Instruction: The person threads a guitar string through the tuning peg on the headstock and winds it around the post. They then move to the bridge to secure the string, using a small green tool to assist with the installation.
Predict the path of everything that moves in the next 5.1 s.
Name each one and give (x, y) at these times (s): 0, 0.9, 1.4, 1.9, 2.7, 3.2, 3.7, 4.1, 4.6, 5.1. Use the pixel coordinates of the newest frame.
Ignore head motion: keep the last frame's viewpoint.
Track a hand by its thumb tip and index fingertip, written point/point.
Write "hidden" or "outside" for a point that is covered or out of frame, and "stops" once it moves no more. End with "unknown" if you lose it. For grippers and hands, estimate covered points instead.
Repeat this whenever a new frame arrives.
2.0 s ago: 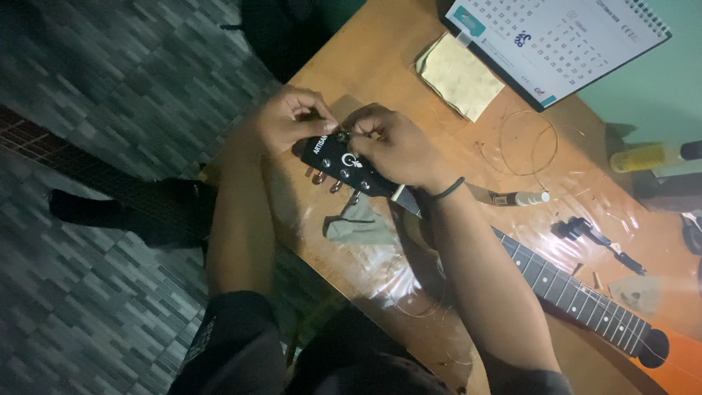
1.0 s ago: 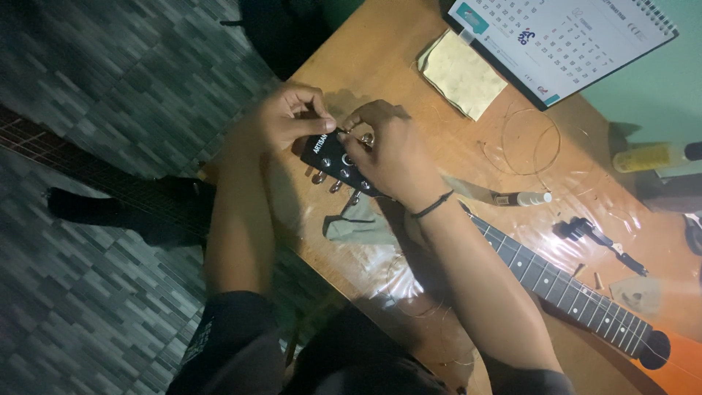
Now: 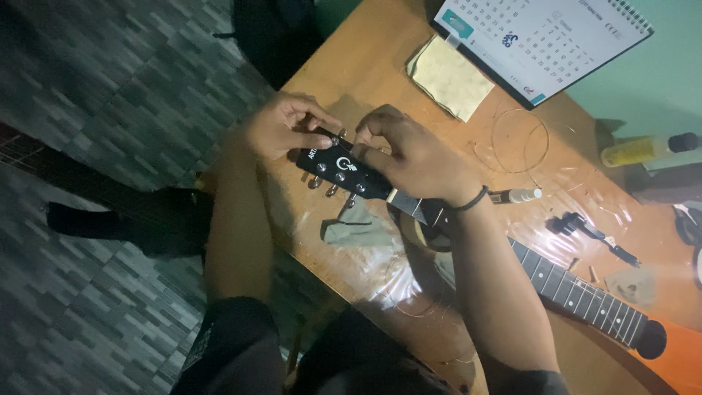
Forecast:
thin bronze guitar string: (548, 276) (516, 270) outside outside outside outside outside outside outside outside
left hand: (328, 149)/(334, 125) (406, 259)/(409, 193) outside/(608, 392) outside (626, 368)/(651, 358) outside outside outside outside outside
right hand: (354, 150)/(357, 144) (453, 261)/(504, 218) (589, 391)/(659, 383) outside outside outside outside outside outside outside

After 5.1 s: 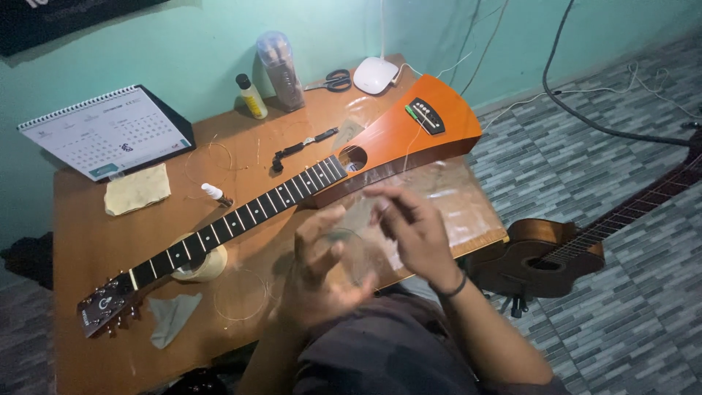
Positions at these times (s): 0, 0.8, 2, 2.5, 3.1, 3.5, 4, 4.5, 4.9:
thin bronze guitar string: (356, 201) (367, 221) (402, 116) (412, 135) (398, 122) (393, 126) (393, 96) stops
small green screwdriver: (416, 118) (416, 118) (411, 113) (410, 137) (464, 107) (434, 114) (422, 120) (420, 118) (418, 112)
left hand: (374, 271)/(339, 247) (422, 155)/(423, 145) (376, 137)/(411, 138) (408, 160)/(417, 149) (402, 157)/(403, 140) (418, 147)/(402, 164) (429, 120)/(419, 119) (421, 126)/(416, 121) (418, 123)/(412, 122)
right hand: (380, 203)/(365, 193) (321, 348)/(291, 312) (416, 129)/(419, 124) (412, 142)/(414, 138) (454, 110)/(462, 105) (431, 117)/(436, 113) (420, 122)/(417, 115) (418, 122)/(415, 113) (422, 120)/(421, 107)

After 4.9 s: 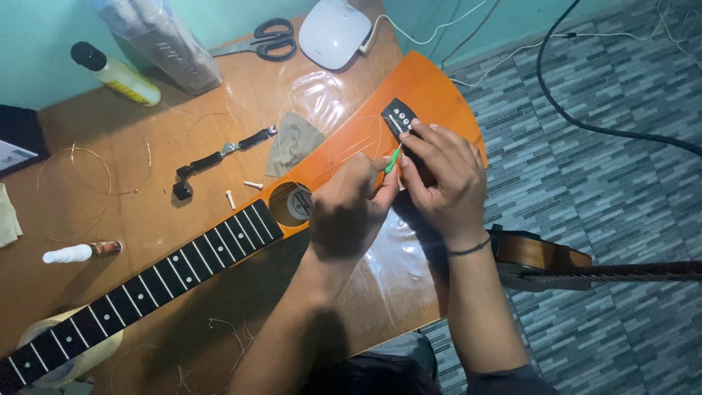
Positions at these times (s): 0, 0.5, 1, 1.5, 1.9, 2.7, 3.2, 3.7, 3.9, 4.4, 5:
thin bronze guitar string: (356, 126) (363, 131) (357, 124) (349, 119) (342, 116) (299, 121) (295, 122) (294, 128) (299, 128) (314, 128) (264, 173)
small green screwdriver: (395, 156) (393, 161) (390, 159) (385, 155) (389, 165) (375, 180) (372, 183) (382, 182) (386, 184) (392, 182) (374, 235)
left hand: (394, 167)/(385, 170) (385, 168)/(377, 187) (381, 165)/(374, 182) (376, 166)/(367, 174) (381, 169)/(369, 173) (359, 182)/(326, 194) (360, 184)/(323, 200) (367, 183)/(329, 195) (375, 185)/(337, 193) (384, 181)/(356, 200) (363, 223)/(303, 256)
right hand: (402, 155)/(402, 136) (402, 154)/(396, 136) (409, 132)/(406, 115) (414, 121)/(409, 116) (418, 126)/(411, 120) (407, 131)/(414, 140) (417, 125)/(424, 132) (412, 134)/(414, 123) (411, 131)/(412, 122) (421, 124)/(423, 127) (409, 184)/(410, 181)

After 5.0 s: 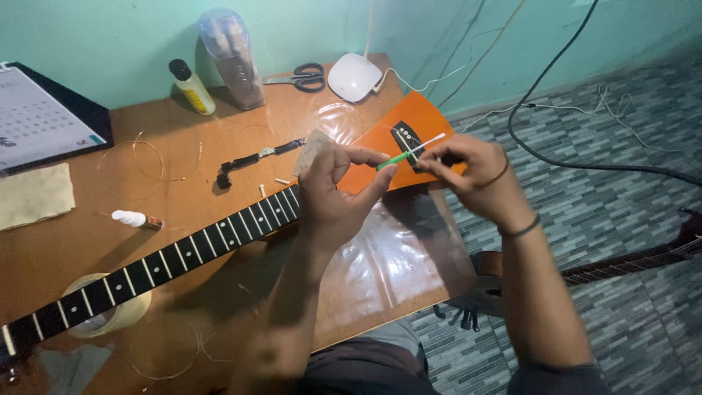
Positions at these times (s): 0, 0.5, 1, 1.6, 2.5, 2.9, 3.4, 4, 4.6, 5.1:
thin bronze guitar string: (335, 126) (240, 234) (263, 272) (233, 294) (216, 275) (251, 311) (256, 326) outside outside outside
small green screwdriver: (409, 153) (325, 273) (312, 306) (346, 310) (383, 176) (377, 172) stops
white bridge pin: (420, 165) (365, 246) (345, 248) (348, 251) (352, 255) stops
left hand: (393, 166)/(352, 185) (295, 296)/(221, 302) (289, 318)/(238, 332) (323, 331)/(270, 345) (280, 305)/(250, 328) (250, 309)/(227, 332) (207, 366)/(211, 388) outside outside/(165, 394) outside
right hand: (416, 164)/(417, 162) (352, 261)/(366, 250) (344, 259)/(347, 244) (352, 306)/(355, 280) (385, 181)/(383, 173) (379, 175)/(382, 170) (286, 339)/(289, 329) (429, 302)/(411, 321) outside/(229, 383) (408, 362)/(421, 376)

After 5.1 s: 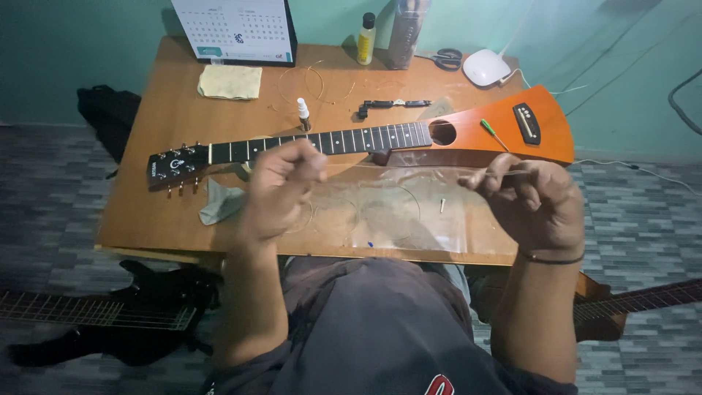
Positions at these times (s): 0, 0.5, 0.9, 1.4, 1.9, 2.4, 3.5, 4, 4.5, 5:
thin bronze guitar string: (400, 168) (391, 150) (407, 171) (386, 193) (401, 197) (413, 201) (398, 204) (420, 175) (403, 193) (410, 196)
left hand: (319, 158)/(319, 180) (250, 136)/(244, 161) (229, 159)/(241, 177) (306, 165)/(296, 141) (382, 180)/(381, 131) (403, 189)/(411, 199) (366, 148)/(388, 158) (377, 174)/(389, 183) (329, 163)/(319, 187) (373, 176)/(390, 192)
right hand: (543, 177)/(535, 214) (531, 160)/(513, 156) (592, 190)/(571, 186) (503, 179)/(509, 166) (437, 192)/(435, 179) (425, 192)/(424, 182) (415, 187)/(418, 178) (504, 158)/(495, 146) (489, 181)/(499, 169) (405, 218)/(398, 224)

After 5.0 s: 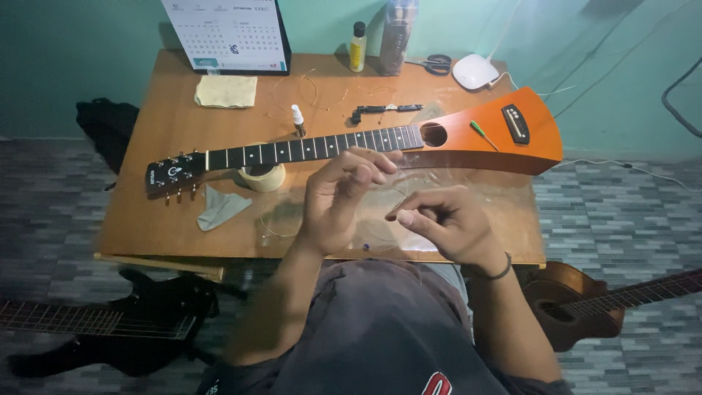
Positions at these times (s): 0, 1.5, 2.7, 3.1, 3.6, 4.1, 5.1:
thin bronze guitar string: (400, 192) (396, 204) (397, 205) (402, 203) (393, 198) (384, 194) (406, 207)
left hand: (362, 173)/(381, 189) (394, 181)/(389, 183) (397, 200)/(382, 199) (393, 188)/(388, 206) (366, 158)/(371, 180) (345, 147)/(355, 166) (395, 202)/(398, 207)
right hand: (397, 215)/(390, 221) (406, 203)/(411, 192) (422, 185)/(410, 188) (433, 188)/(421, 186) (411, 222)/(404, 198) (419, 218)/(412, 178) (428, 193)/(426, 215)

